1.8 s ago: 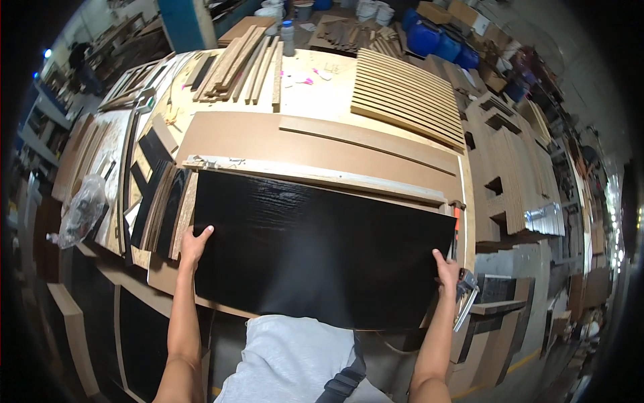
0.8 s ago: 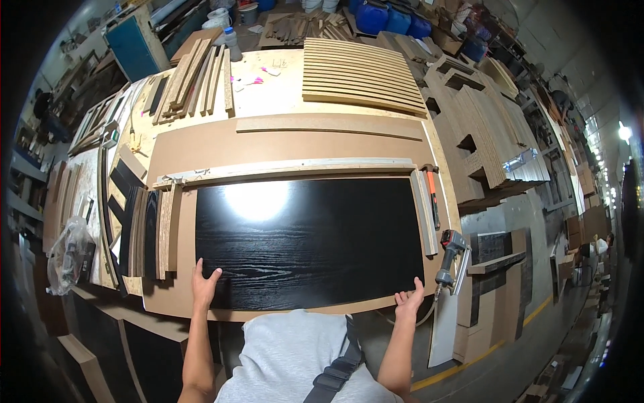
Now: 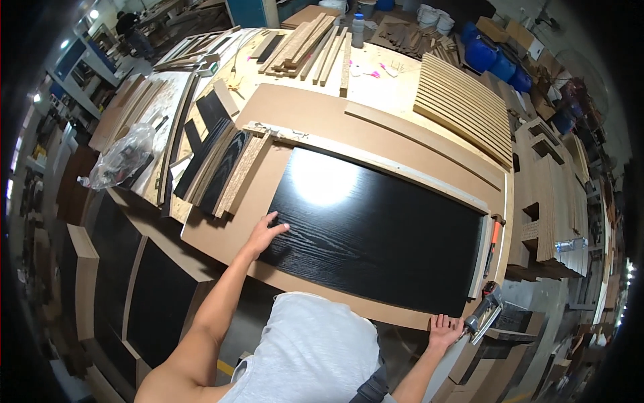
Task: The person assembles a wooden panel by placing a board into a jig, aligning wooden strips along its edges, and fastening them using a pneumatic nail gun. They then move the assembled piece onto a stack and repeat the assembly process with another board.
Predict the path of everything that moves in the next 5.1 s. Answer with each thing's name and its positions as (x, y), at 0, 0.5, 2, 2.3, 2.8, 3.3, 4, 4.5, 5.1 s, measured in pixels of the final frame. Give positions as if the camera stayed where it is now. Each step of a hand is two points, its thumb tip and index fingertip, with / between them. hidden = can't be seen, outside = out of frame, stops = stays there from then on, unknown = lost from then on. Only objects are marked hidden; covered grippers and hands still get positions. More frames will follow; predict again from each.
long black-faced wooden strip: (431, 142) (431, 142) (431, 142) (431, 142) (441, 151) (418, 187) (381, 228) (374, 230) (395, 191)
left hand: (285, 225)/(273, 213) (286, 225)/(280, 217) (357, 211)/(345, 187) (418, 173)/(413, 149) (415, 152)/(417, 137) (376, 189)/(380, 166) (354, 226)/(356, 218) (311, 226)/(284, 200) (347, 187)/(322, 165)
right hand: (462, 316)/(452, 317) (426, 307)/(416, 297) (392, 304)/(418, 289) (384, 303)/(414, 279) (380, 303)/(406, 279) (383, 299)/(413, 272) (391, 290)/(418, 271) (437, 254)/(440, 260) (463, 208)/(461, 211)

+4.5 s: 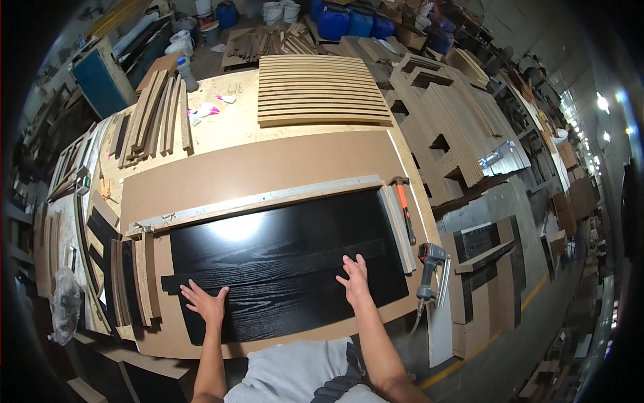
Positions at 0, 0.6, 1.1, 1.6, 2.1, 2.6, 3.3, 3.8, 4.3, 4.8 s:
long black-faced wooden strip: (274, 268) (279, 218) stops
gray and red pneumatic nail gun: (432, 269) (432, 269) (432, 269) (432, 269) (431, 266) (430, 267) (403, 211) (393, 202) (391, 202) (384, 218)
left hand: (224, 290)/(189, 281) (233, 239)/(202, 231) (206, 252)/(179, 247) (204, 271)/(180, 266) (226, 262)/(201, 250) (348, 231)/(344, 209) (351, 234)/(347, 211) unknown
right hand: (345, 258)/(357, 255) (351, 198)/(354, 198) (369, 237)/(374, 237) (391, 282)/(388, 286) (411, 296)/(420, 291) (421, 289)/(442, 270) (406, 234)/(403, 224) (396, 223)/(390, 214) (393, 223)/(387, 213) (384, 235)/(380, 223)

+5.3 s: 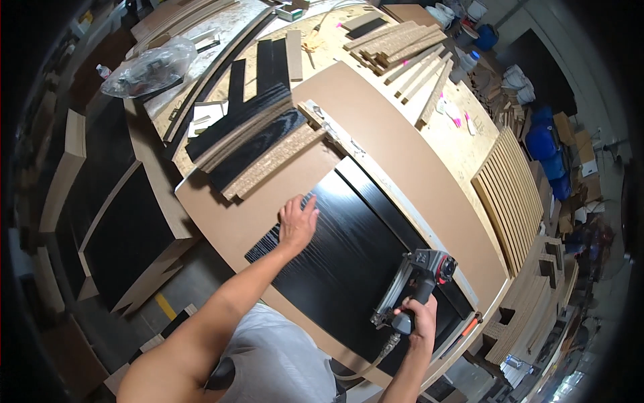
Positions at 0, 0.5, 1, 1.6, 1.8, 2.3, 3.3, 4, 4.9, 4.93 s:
gray and red pneumatic nail gun: (418, 284) (384, 236) (379, 205) (369, 186) (367, 185) (366, 184) (365, 183) (373, 254) (448, 332) (451, 329)
left hand: (317, 213)/(314, 197) (328, 197)/(323, 190) (335, 184)/(330, 177) (347, 171)/(347, 169) (346, 171)/(345, 169) (346, 171)/(345, 170) (346, 172)/(345, 170) (346, 171)/(346, 169) (405, 260)/(416, 228) (405, 259)/(416, 228)
right hand: (407, 302)/(411, 291) (373, 262)/(379, 243) (367, 233)/(372, 221) (358, 214)/(361, 201) (357, 213)/(359, 202) (356, 213)/(358, 201) (354, 211)/(357, 203) (352, 279)/(360, 271) (425, 342)/(431, 331) (429, 339)/(434, 329)

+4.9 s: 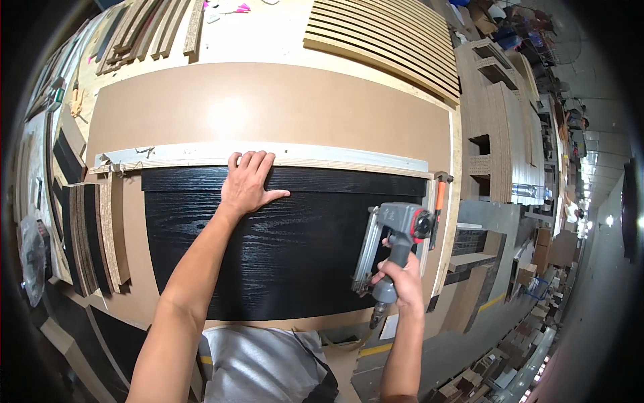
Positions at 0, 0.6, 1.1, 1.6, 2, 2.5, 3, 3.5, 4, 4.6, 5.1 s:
gray and red pneumatic nail gun: (396, 243) (393, 213) (341, 210) (324, 208) (311, 208) (255, 203) (251, 204) (390, 296) (433, 269) (434, 260) (429, 284)
left hand: (288, 194)/(270, 154) (288, 194)/(270, 154) (238, 190)/(217, 152) (241, 192)/(219, 153) (243, 192)/(222, 152) (243, 192)/(224, 153) (242, 191)/(222, 153) (234, 187)/(212, 147) (242, 264)/(218, 248) (137, 257)/(108, 257) (88, 237)/(69, 227)
right hand: (381, 265)/(383, 244) (381, 235)/(380, 218) (332, 239)/(330, 218) (313, 238)/(313, 217) (300, 239)/(300, 215) (250, 238)/(250, 215) (249, 242)/(249, 223) (375, 313)/(381, 302) (424, 282)/(434, 274) (421, 273)/(437, 267) (387, 317)/(396, 315)

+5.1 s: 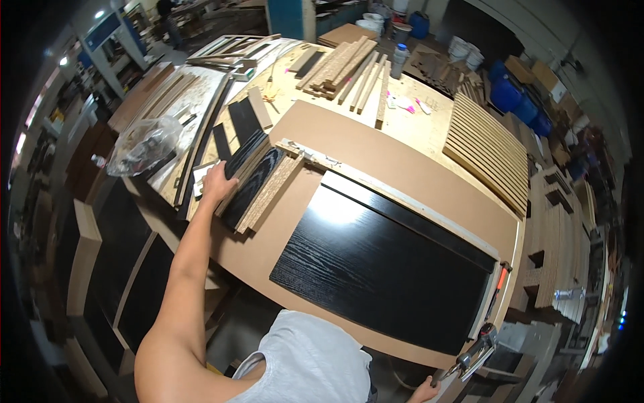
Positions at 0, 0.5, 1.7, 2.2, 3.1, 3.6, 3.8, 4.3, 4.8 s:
gray and red pneumatic nail gun: (476, 351) (477, 348) (472, 348) (498, 352) (501, 287) (499, 311) (490, 319) (487, 318) (477, 352)
short black-faced wooden strip: (241, 161) (318, 223) (466, 310) (472, 304) stops
short wooden strip with tan back: (245, 166) (322, 231) (319, 249) stops
left hand: (235, 181)/(222, 161) (296, 248)/(288, 225) (449, 326)/(462, 305) (460, 323)/(471, 299) (458, 326)/(473, 302) (459, 324)/(471, 292) stops
right hand: (431, 375)/(438, 377) (437, 376)/(445, 379) (457, 351)/(478, 348) (489, 358)/(491, 354) (495, 298)/(493, 291) (491, 323)/(490, 313) (483, 332)/(482, 321) (479, 331)/(479, 322) (468, 363)/(470, 353)

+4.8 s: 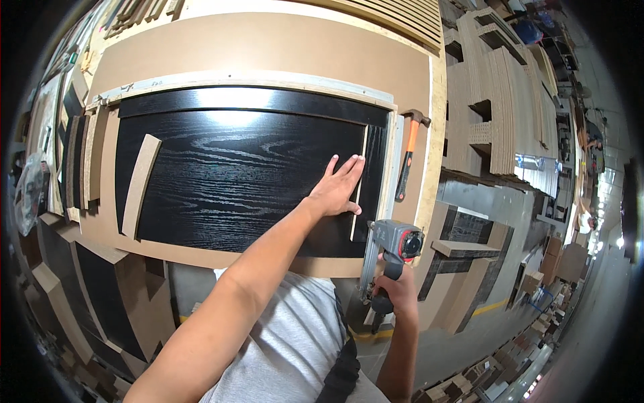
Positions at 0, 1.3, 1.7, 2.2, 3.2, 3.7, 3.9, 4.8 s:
gray and red pneumatic nail gun: (389, 258) (356, 250) (311, 238) (271, 236) (250, 233) (270, 215) (256, 222) (105, 203)
left hand: (357, 211)/(359, 159) (363, 281)/(369, 245) (288, 247)/(328, 224) (245, 199)/(281, 204) (216, 213)/(273, 196) (225, 200)/(265, 192) (205, 205)/(246, 188) (83, 192)/(109, 179)
right hand: (377, 277)/(378, 260) (340, 286)/(359, 264) (345, 272)/(358, 259) (303, 313)/(319, 284) (295, 389)/(349, 292) (265, 284)/(276, 255) (242, 279)/(252, 241) (122, 259)/(108, 221)

